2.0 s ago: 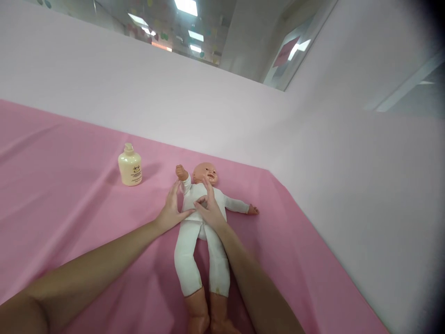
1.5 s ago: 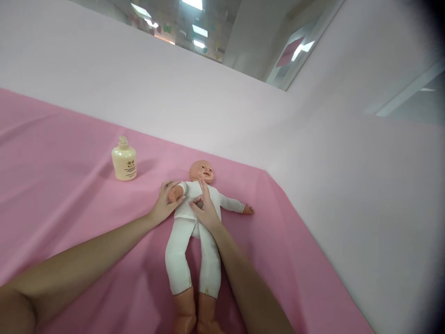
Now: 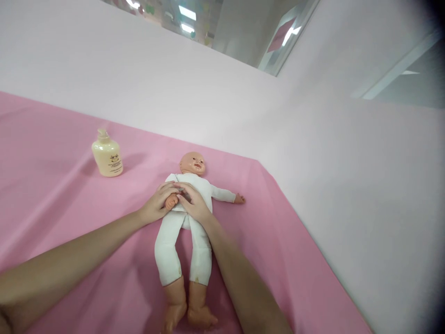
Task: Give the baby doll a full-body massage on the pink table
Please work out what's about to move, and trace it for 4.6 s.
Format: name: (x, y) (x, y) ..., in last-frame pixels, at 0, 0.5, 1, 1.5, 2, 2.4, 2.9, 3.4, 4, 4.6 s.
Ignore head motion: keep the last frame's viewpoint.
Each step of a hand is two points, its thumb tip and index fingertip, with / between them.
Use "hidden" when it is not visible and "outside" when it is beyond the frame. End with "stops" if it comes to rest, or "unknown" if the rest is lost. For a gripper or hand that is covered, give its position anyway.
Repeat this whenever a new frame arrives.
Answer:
right hand: (179, 196)/(172, 184) (182, 201)/(173, 186) (180, 196)/(172, 185) (171, 204)/(173, 186) (171, 207)/(172, 185) (170, 206)/(172, 184) (170, 206)/(171, 185) (178, 194)/(172, 185) (180, 194)/(172, 185) (181, 201)/(172, 186)

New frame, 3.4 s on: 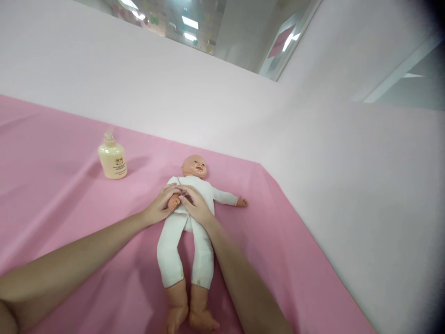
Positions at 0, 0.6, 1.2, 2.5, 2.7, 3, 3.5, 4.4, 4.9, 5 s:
right hand: (180, 196)/(175, 187) (182, 196)/(175, 188) (183, 203)/(175, 188) (173, 207)/(175, 189) (173, 206)/(175, 188) (177, 203)/(175, 188) (179, 202)/(175, 188) (182, 203)/(176, 188) (183, 198)/(176, 188) (183, 198)/(176, 188)

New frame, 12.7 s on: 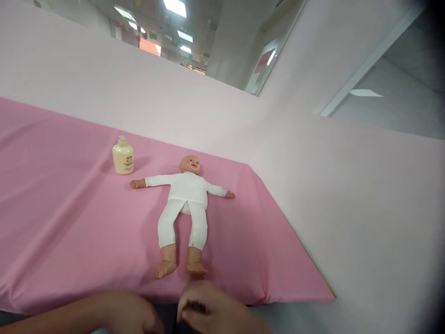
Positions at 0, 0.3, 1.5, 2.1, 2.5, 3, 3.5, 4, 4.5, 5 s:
baby doll in white clothes: (186, 200) (186, 200) (188, 191) stops

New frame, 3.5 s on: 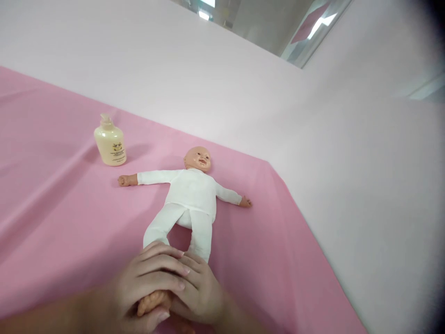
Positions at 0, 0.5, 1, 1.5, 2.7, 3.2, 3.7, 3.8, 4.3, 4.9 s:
left hand: (168, 312)/(186, 290) (174, 332)/(194, 271) outside/(193, 272) (172, 328)/(194, 274) (169, 324)/(192, 275) (168, 324)/(192, 275) (169, 326)/(193, 273) (169, 325)/(193, 273) (167, 326)/(193, 273) outside/(190, 280)
right hand: (164, 296)/(158, 279) (155, 311)/(157, 276) (153, 308)/(154, 275) (156, 326)/(155, 274) (172, 293)/(157, 282) (166, 305)/(156, 278) (172, 294)/(158, 282) (172, 294)/(158, 283) (154, 327)/(155, 273) (155, 302)/(154, 276)

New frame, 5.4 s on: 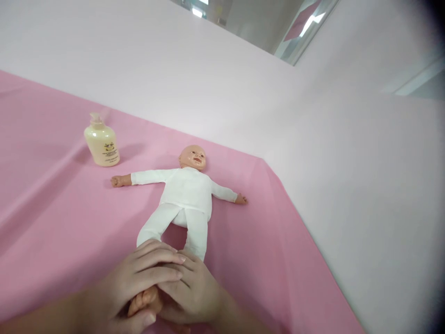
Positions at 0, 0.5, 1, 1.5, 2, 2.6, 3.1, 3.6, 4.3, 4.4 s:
left hand: (155, 321)/(182, 276) (161, 320)/(185, 284) (151, 308)/(183, 291) (160, 318)/(180, 272) (155, 296)/(175, 277) (156, 285)/(186, 273) (165, 285)/(185, 253) (159, 282)/(189, 270) (166, 316)/(187, 268) (164, 322)/(188, 270)
right hand: (152, 299)/(148, 277) (153, 300)/(147, 281) (142, 317)/(143, 279) (152, 310)/(152, 285) (171, 306)/(156, 292) (176, 294)/(165, 293) (188, 245)/(182, 245) (183, 253)/(187, 218) (192, 237)/(198, 216) (192, 236)/(198, 217)

